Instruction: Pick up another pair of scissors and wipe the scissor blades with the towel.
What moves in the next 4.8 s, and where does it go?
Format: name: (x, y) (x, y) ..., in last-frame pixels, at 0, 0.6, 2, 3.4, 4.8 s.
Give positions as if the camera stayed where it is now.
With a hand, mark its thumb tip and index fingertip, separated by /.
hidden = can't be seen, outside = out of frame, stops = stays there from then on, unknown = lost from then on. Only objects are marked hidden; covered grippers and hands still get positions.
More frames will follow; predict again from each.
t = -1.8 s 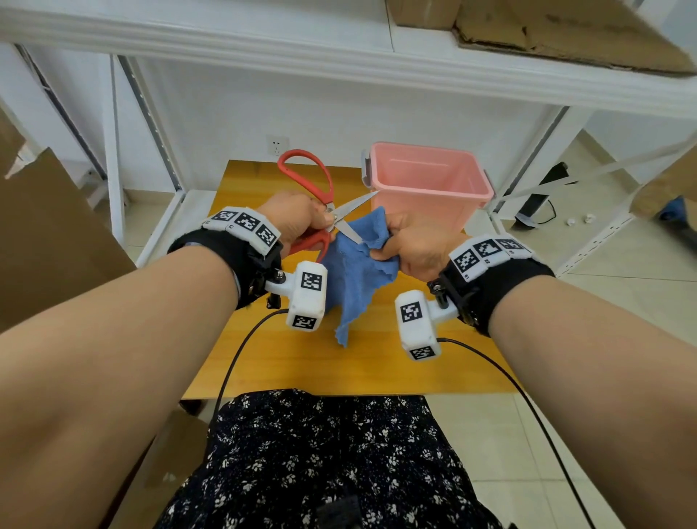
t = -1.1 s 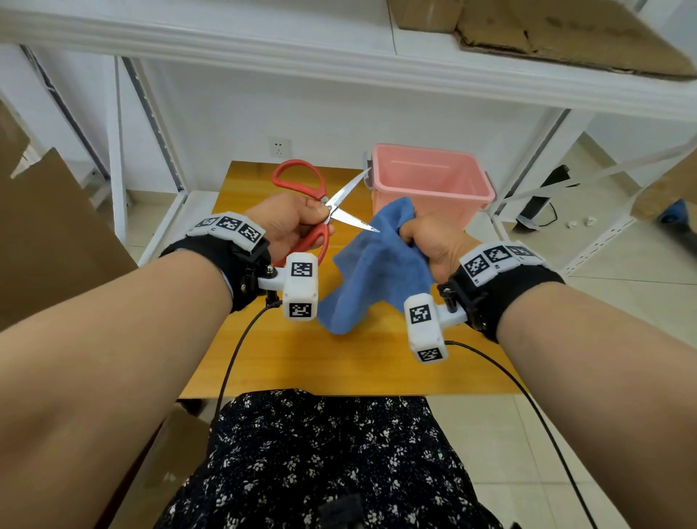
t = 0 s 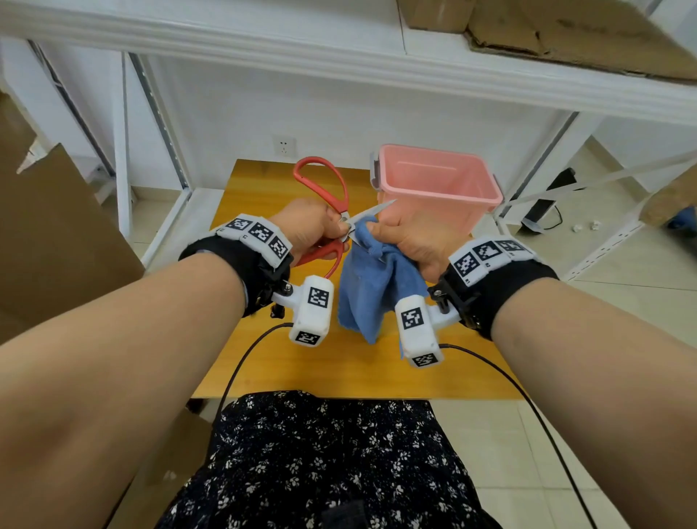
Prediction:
red-handled scissors: (345, 219) (356, 215) (322, 230) (350, 258) (353, 269)
blue towel: (374, 275) (373, 279) (365, 260) (377, 285) (376, 294)
left hand: (344, 229)/(344, 230) (356, 227)/(355, 227) (321, 236)/(323, 245) (355, 279)/(359, 273) (353, 292)/(355, 285)
right hand: (358, 231)/(365, 244) (370, 238)/(376, 248) (371, 217)/(362, 220) (366, 269)/(363, 262) (365, 274)/(360, 278)

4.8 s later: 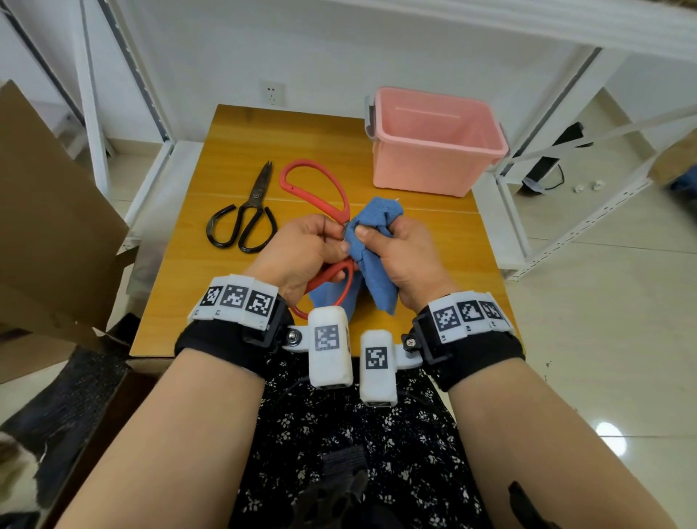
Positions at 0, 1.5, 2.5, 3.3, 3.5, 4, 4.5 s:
red-handled scissors: (344, 222) (349, 219) (342, 222) (338, 219) (335, 219) (332, 215) (340, 222)
left hand: (345, 248)/(347, 240) (358, 243)/(357, 237) (350, 245)/(352, 239) (341, 238)/(341, 231) (334, 234)/(333, 228) (343, 237)/(344, 236) (347, 245)/(349, 240)
right hand: (358, 229)/(353, 233) (364, 192)/(367, 232) (362, 199)/(365, 237) (386, 221)/(369, 215) (396, 221)/(371, 212) (346, 226)/(349, 214) (356, 217)/(355, 221)

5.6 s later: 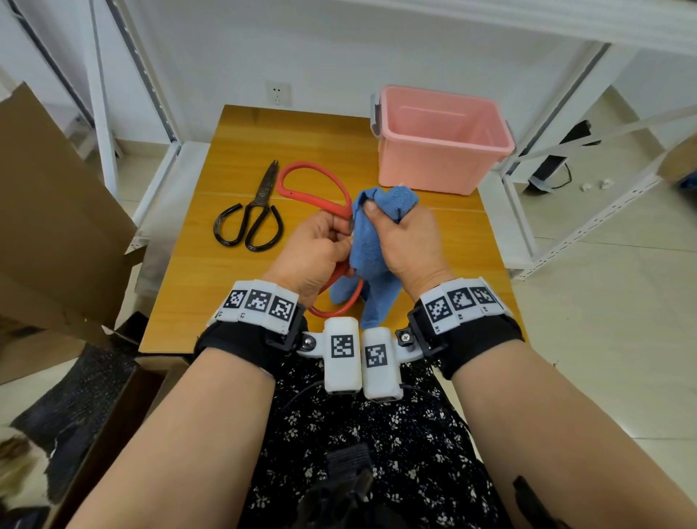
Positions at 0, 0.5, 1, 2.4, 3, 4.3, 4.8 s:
red-handled scissors: (347, 217) (335, 212) (341, 210) (342, 219) (339, 217) (323, 223) (311, 222)
blue towel: (370, 249) (376, 242) (371, 245) (368, 244) (370, 237) (390, 229) (422, 198)
left hand: (354, 243)/(355, 236) (337, 229)/(335, 226) (349, 234)/(349, 229) (348, 249)/(348, 240) (347, 241)/(344, 235) (330, 235)/(332, 240) (316, 235)/(317, 238)
right hand: (365, 200)/(365, 214) (385, 202)/(377, 204) (357, 215)/(360, 206) (365, 199)/(369, 219) (371, 188)/(374, 206) (427, 189)/(396, 196) (467, 151)/(446, 160)

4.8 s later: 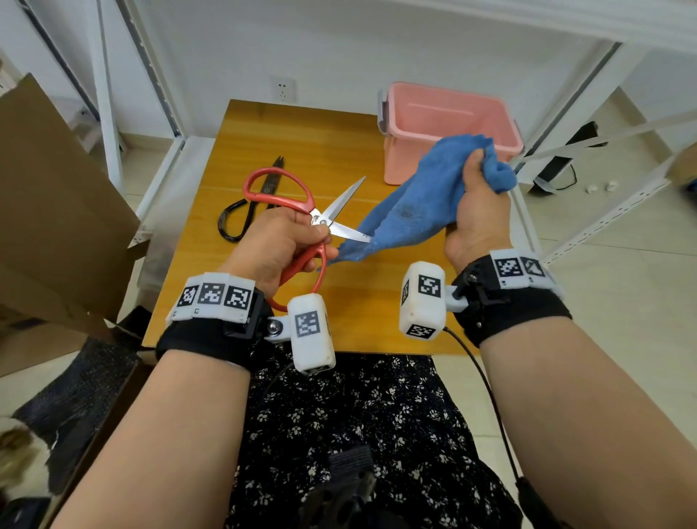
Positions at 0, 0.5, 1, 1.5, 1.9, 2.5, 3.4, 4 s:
red-handled scissors: (318, 218) (314, 213) (320, 214) (329, 215) (339, 226) (350, 228) (338, 228) (335, 228)
blue towel: (429, 196) (404, 212) (349, 208) (359, 215) (364, 222) (369, 229) (365, 228) (369, 223)
left hand: (322, 232)/(323, 234) (318, 226)/(316, 227) (326, 224)/(326, 224) (338, 237)/(339, 233) (348, 242)/(343, 236) (355, 248)/(350, 239) (349, 242)/(356, 241) (342, 245)/(340, 241)
right hand: (476, 150)/(455, 159) (406, 173)/(411, 180) (348, 202)/(342, 202) (345, 216)/(343, 219) (357, 206)/(352, 217) (369, 201)/(364, 225) (351, 205)/(350, 219) (377, 170)/(364, 202)

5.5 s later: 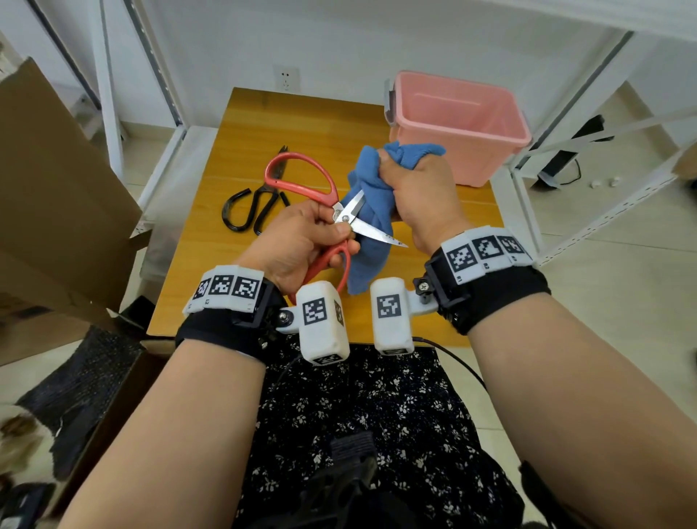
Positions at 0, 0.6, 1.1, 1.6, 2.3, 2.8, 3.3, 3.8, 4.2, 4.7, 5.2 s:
red-handled scissors: (340, 212) (333, 219) (311, 216) (318, 226) (313, 213) (333, 214) (333, 216) (342, 225) (325, 227) (321, 219) (308, 210)
blue towel: (375, 205) (380, 219) (358, 258) (353, 265) (349, 262) (366, 267) (366, 268) (366, 273) (368, 280) (368, 287) (373, 275)
left hand: (346, 230)/(341, 224) (338, 236)/(336, 226) (316, 232)/(315, 218) (324, 242)/(322, 240) (315, 223)/(304, 216) (332, 224)/(333, 224) (333, 228)/(332, 226) (334, 233)/(330, 226) (321, 235)/(318, 227) (317, 226)/(311, 219) (303, 217)/(298, 213)
right hand: (378, 154)/(372, 171) (399, 152)/(401, 188) (361, 205)/(352, 219) (332, 232)/(330, 245) (338, 244)/(337, 242) (335, 226)/(342, 247) (330, 220)/(333, 240) (349, 256)/(349, 255) (343, 251)/(346, 254) (347, 262)/(349, 264) (373, 230)/(382, 245)

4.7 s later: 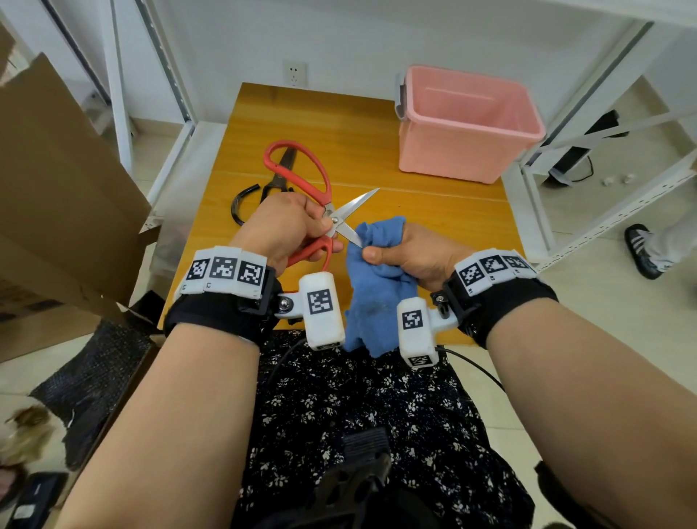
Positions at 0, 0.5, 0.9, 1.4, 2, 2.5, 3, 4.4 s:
red-handled scissors: (331, 215) (318, 206) (327, 216) (325, 220) (345, 223) (343, 221) (332, 226) (341, 224)
blue towel: (378, 284) (382, 272) (369, 247) (364, 244) (368, 254) (368, 254) (387, 244) (390, 233)
left hand: (327, 222)/(321, 214) (313, 213)/(308, 209) (323, 223)/(322, 221) (322, 230)/(323, 228) (346, 236)/(345, 232) (341, 233)/(340, 231) (329, 235)/(325, 227) (343, 230)/(337, 223)
right hand: (357, 258)/(359, 260) (384, 227)/(392, 242) (389, 190)/(360, 210) (402, 167)/(344, 206) (352, 232)/(352, 233) (347, 217)/(347, 225) (394, 174)/(387, 205) (409, 176)/(412, 190)

